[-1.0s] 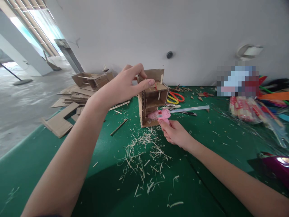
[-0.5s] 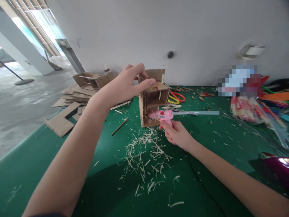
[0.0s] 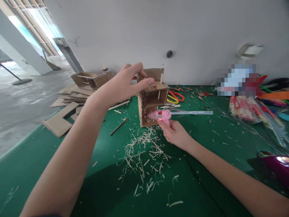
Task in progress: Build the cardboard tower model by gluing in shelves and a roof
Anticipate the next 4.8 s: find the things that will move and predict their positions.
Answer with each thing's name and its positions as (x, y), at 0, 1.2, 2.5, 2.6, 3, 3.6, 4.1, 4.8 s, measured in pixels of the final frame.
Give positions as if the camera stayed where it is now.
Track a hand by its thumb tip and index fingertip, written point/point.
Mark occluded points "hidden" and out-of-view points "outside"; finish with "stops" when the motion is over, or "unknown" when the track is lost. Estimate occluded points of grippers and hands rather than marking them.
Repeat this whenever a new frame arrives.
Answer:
right hand: (158, 121)/(165, 131) (158, 121)/(166, 131) (162, 110)/(166, 124) (162, 111)/(166, 124) (163, 111)/(168, 125) (162, 112)/(166, 124) (161, 113)/(163, 123) (162, 113)/(167, 126)

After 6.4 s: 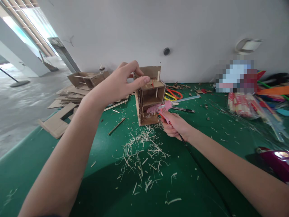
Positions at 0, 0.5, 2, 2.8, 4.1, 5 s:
pink hot glue gun: (161, 108) (164, 108) (162, 110) (161, 110) (162, 110) (165, 114)
right hand: (160, 109)/(163, 120) (161, 109)/(162, 121) (159, 113)/(163, 124) (159, 114)/(160, 125) (159, 114)/(160, 123) (163, 120)/(169, 129)

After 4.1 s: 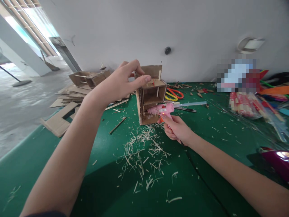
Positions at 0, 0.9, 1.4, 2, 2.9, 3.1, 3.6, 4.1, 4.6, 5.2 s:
pink hot glue gun: (163, 109) (166, 113) (174, 113) stops
right hand: (160, 114)/(161, 122) (164, 119)/(170, 128) (170, 119)/(179, 128) (170, 119)/(177, 129) (170, 120)/(179, 129) (170, 120)/(179, 129) (170, 120)/(179, 129) (170, 120)/(178, 129) (171, 121)/(177, 130) (169, 121)/(174, 128)

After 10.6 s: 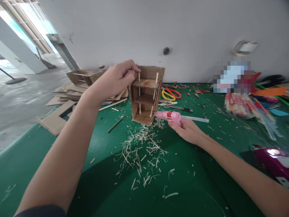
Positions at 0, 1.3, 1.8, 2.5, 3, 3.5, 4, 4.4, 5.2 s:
right hand: (168, 122)/(172, 129) (169, 123)/(167, 126) (169, 123)/(167, 126) (168, 123)/(169, 129) (169, 122)/(173, 131) (170, 121)/(172, 128) (171, 121)/(170, 127) (171, 122)/(173, 130) (164, 120)/(164, 124)

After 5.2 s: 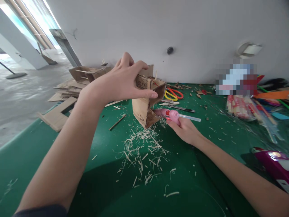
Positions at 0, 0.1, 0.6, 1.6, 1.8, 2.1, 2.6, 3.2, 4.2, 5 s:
left hand: (152, 96)/(150, 68) (153, 97)/(151, 68) (156, 97)/(148, 68) (155, 96)/(148, 70) (152, 96)/(149, 73) (153, 96)/(149, 71) (156, 96)/(147, 70) (149, 95)/(145, 70) (142, 88)/(146, 69) (142, 89)/(145, 70)
right hand: (166, 120)/(166, 124) (166, 120)/(165, 123) (167, 121)/(169, 126) (166, 122)/(172, 127) (166, 121)/(173, 128) (166, 121)/(169, 126) (166, 121)/(168, 126) (169, 122)/(179, 130) (167, 121)/(169, 126) (167, 122)/(176, 129)

